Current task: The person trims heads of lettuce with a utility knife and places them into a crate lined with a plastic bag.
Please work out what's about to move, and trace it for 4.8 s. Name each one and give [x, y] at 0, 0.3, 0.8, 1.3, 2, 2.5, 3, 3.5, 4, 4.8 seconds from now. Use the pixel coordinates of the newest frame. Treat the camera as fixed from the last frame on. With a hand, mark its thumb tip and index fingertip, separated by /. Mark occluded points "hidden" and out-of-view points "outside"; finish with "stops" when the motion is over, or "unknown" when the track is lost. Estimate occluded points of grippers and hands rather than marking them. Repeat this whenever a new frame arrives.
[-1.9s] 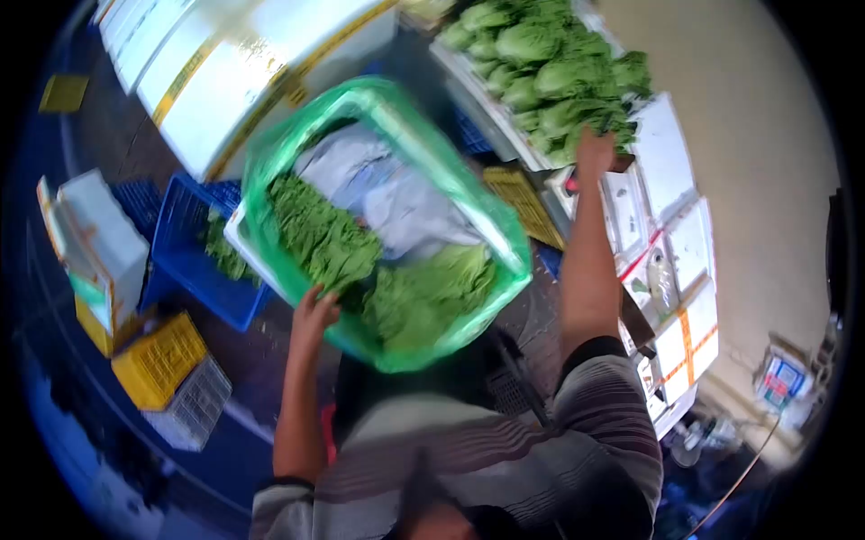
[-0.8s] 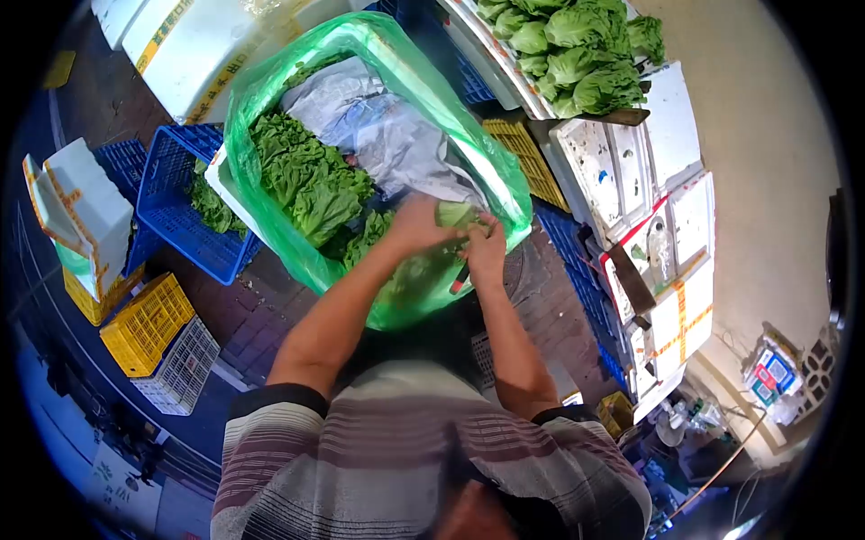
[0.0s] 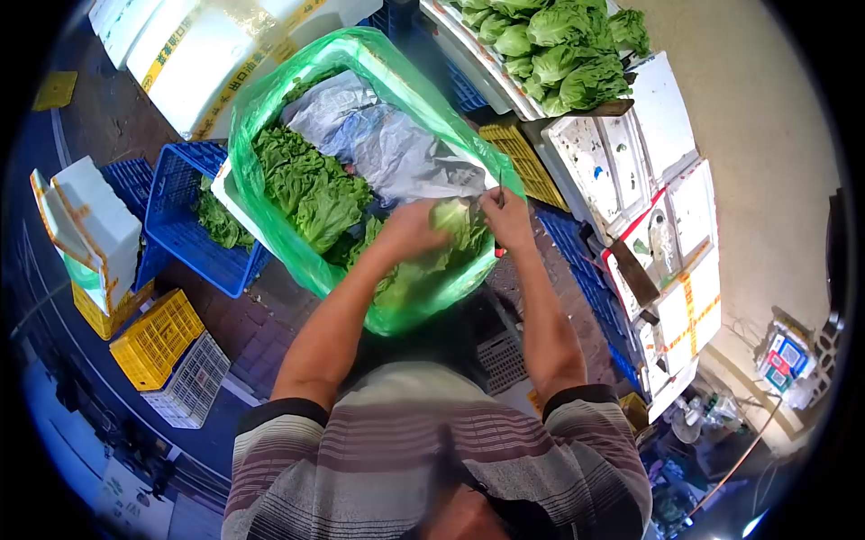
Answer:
red and black utility knife: [500, 223] [517, 222] [426, 238] [413, 246] [274, 276] [270, 284] [294, 282] [317, 279] [318, 289] [317, 250]
head of green lettuce: [450, 232] [443, 238] [409, 250] [388, 264] [294, 296] [263, 338] [288, 336] [292, 306] [254, 223] [227, 214]
left hand: [447, 238]/[439, 210] [435, 251]/[426, 212] [410, 255]/[405, 216] [384, 276]/[379, 227] [278, 323]/[261, 279] [236, 317]/[241, 293] [269, 304]/[280, 291] [233, 293]/[265, 266] [213, 280]/[242, 231] [205, 254]/[221, 229]
right hand: [482, 199]/[485, 202] [503, 188]/[504, 193] [428, 249]/[433, 217] [405, 256]/[404, 242] [269, 271]/[267, 254] [212, 277]/[217, 268] [274, 294]/[266, 290] [291, 261]/[289, 257] [289, 239]/[293, 240] [312, 192]/[314, 191]

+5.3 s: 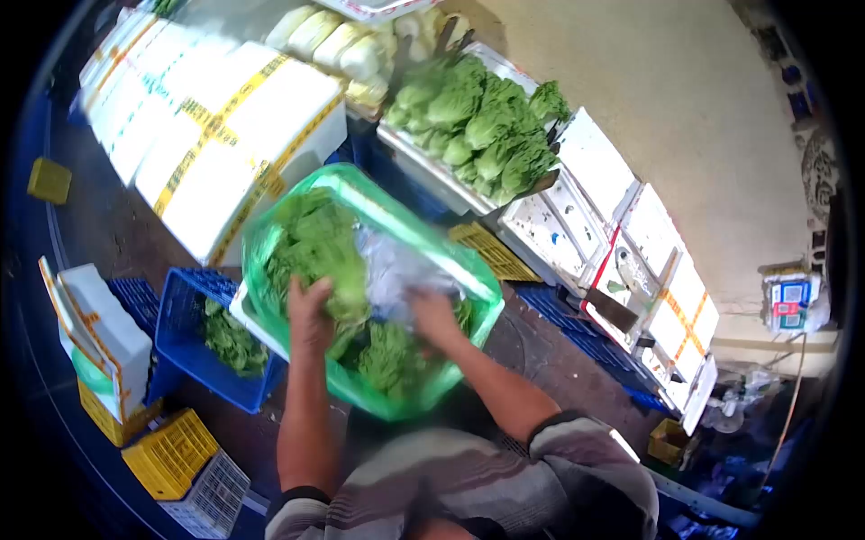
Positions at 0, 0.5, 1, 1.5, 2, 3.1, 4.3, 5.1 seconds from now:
red and black utility knife: [436, 330] [521, 305] [504, 334] [452, 364] [487, 346] [512, 375] [393, 385] hidden
foam box lined with a green plastic bag: [368, 288] [368, 288] [368, 288] [372, 298] [388, 301] [442, 301] [452, 308] [452, 308]
head of green lettuce: [324, 256] [505, 120] [490, 121] [460, 108] hidden hidden hidden hidden
head of green lettuce: hidden hidden hidden [415, 317] [415, 317] [415, 317] [492, 325] [503, 344]
left hand: [325, 284]/[315, 261] [536, 142]/[504, 119] [508, 150]/[490, 119] [265, 257]/[250, 252] [282, 281]/[270, 289] [335, 295]/[327, 281] [344, 335]/[345, 331] [422, 311]/[413, 315]
right hand: [406, 297]/[406, 292] [535, 277]/[529, 276] [515, 300]/[510, 302] [444, 368]/[466, 362] [481, 349]/[495, 348] [509, 367]/[510, 372] [425, 360]/[440, 370] [448, 347]/[469, 356]

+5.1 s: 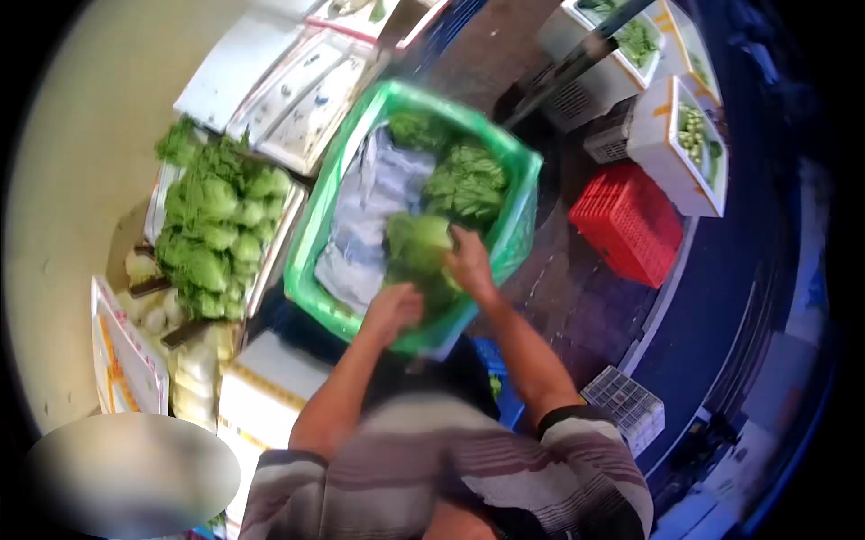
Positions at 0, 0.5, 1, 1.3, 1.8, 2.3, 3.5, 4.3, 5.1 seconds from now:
red and black utility knife: hidden hidden [552, 403] [475, 403] [463, 374] [497, 313] [561, 372] [567, 378] [570, 379]
blue plastic crate of lettuce scraps: [495, 381] [495, 381] [495, 381] [500, 413] [490, 399] [519, 339] [560, 340] stops
head of green lettuce: [422, 250] [432, 298] [535, 308] [514, 303] [447, 298] [437, 295] [596, 362] [596, 370] [593, 369]
left hand: [405, 287]/[413, 289] [388, 261]/[425, 256] [460, 267]/[473, 269] [486, 285]/[487, 277] [491, 315]/[485, 301] [486, 311]/[471, 294] [555, 330]/[559, 330] [555, 337]/[558, 337] [552, 334]/[554, 337]
right hand: [443, 253]/[453, 227] [452, 286]/[457, 279] [578, 377]/[572, 370] [491, 387]/[489, 389] [486, 363]/[481, 365] [521, 289]/[518, 291] [556, 377]/[575, 368] [563, 384]/[581, 374] [562, 385]/[581, 374]

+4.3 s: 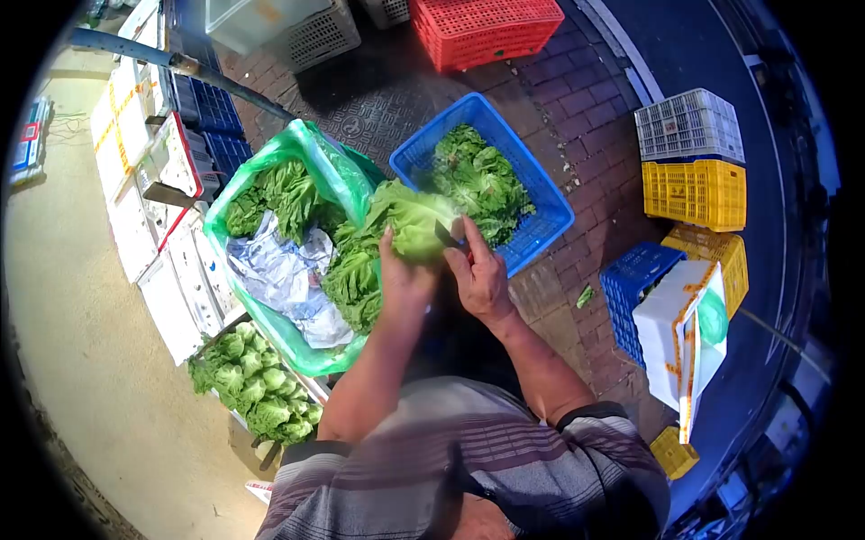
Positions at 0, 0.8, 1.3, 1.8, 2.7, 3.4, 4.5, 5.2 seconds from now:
red and black utility knife: [449, 239] [471, 228] [477, 225] [515, 260] [416, 323] hidden [199, 353] [191, 353]
head of green lettuce: [412, 220] [419, 221] [422, 221] [417, 197] [425, 197] [257, 338] [225, 378] [211, 347]
left hand: [391, 225]/[412, 212] [404, 218]/[426, 209] [408, 216]/[431, 207] [409, 208]/[416, 195] [308, 277]/[324, 257] [224, 402]/[221, 388] [201, 413]/[217, 405] [189, 374]/[205, 372]
right hand: [450, 250]/[467, 214] [471, 242]/[477, 209] [482, 233]/[478, 213] [538, 207]/[505, 223] [407, 249]/[378, 262] [248, 389]/[237, 366] [202, 357]/[201, 345] [194, 367]/[194, 353]

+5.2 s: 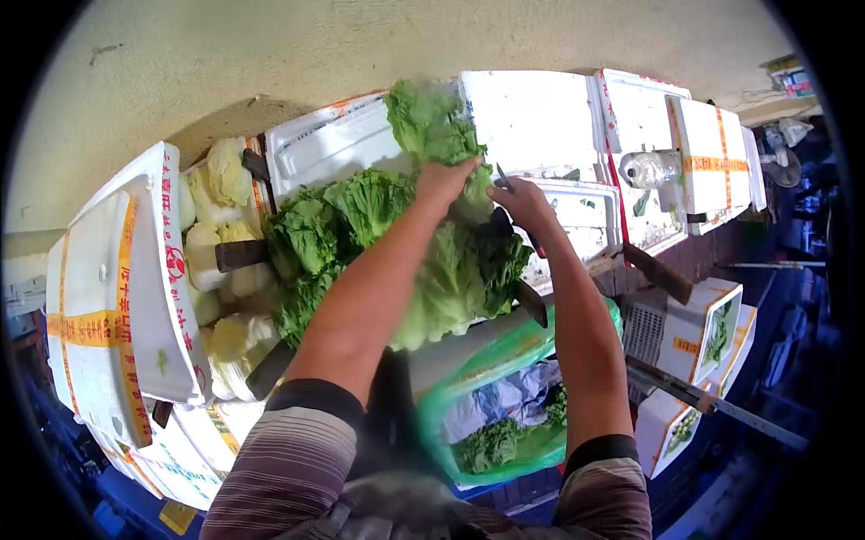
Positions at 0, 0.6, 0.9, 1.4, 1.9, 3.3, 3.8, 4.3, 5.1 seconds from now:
red and black utility knife: [518, 209] [483, 187] [499, 187] [598, 381] [508, 474] [511, 510] [543, 519] [540, 523] [528, 535]
head of green lettuce: [456, 155] [452, 177] stops
head of green lettuce: [489, 445] [489, 445] [489, 445] [489, 445] [489, 445] [518, 462] [526, 477] [526, 484] [534, 496]
left hand: [478, 158]/[450, 171] [478, 262]/[468, 226] [465, 239]/[453, 213] [462, 248]/[446, 227] [490, 447]/[489, 435] [524, 463]/[516, 437] [546, 476]/[539, 472] [546, 486]/[540, 479] [549, 500]/[548, 488]
right hand: [491, 191]/[504, 195] [476, 205]/[491, 191] [487, 198]/[506, 198] [608, 349]/[603, 339] [520, 445]/[518, 445] [528, 492]/[531, 480] [537, 524]/[549, 514] [536, 527]/[544, 519] [528, 539]/[534, 527]

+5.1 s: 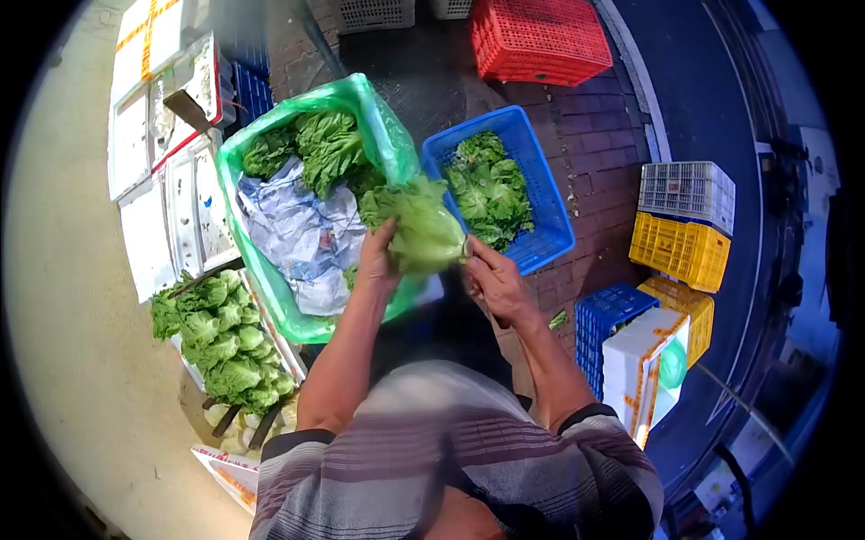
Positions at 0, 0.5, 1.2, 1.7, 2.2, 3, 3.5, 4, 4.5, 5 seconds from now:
red and black utility knife: [469, 256] [538, 267] [520, 265] [444, 269] [343, 303] [241, 336] [237, 335] [253, 359] [254, 349] [275, 352]
head of green lettuce: [416, 225] [475, 216] [447, 213] [266, 320] [164, 358] [180, 328] stops
left hand: [390, 221]/[395, 209] [473, 215]/[450, 173] [438, 209]/[429, 189] [240, 335]/[232, 311] [155, 369]/[156, 368] [166, 335]/[168, 332] [169, 333]/[171, 341] [199, 355]/[201, 356] [210, 353]/[207, 356] [190, 320]/[182, 322]
right hand: [471, 262]/[464, 237] [522, 241]/[519, 239] [554, 216]/[546, 215] [414, 216]/[415, 217] [238, 318]/[246, 307] [221, 322]/[227, 316] [217, 322]/[221, 317] [229, 350]/[237, 335] [236, 343]/[241, 337] [251, 339]/[258, 329]

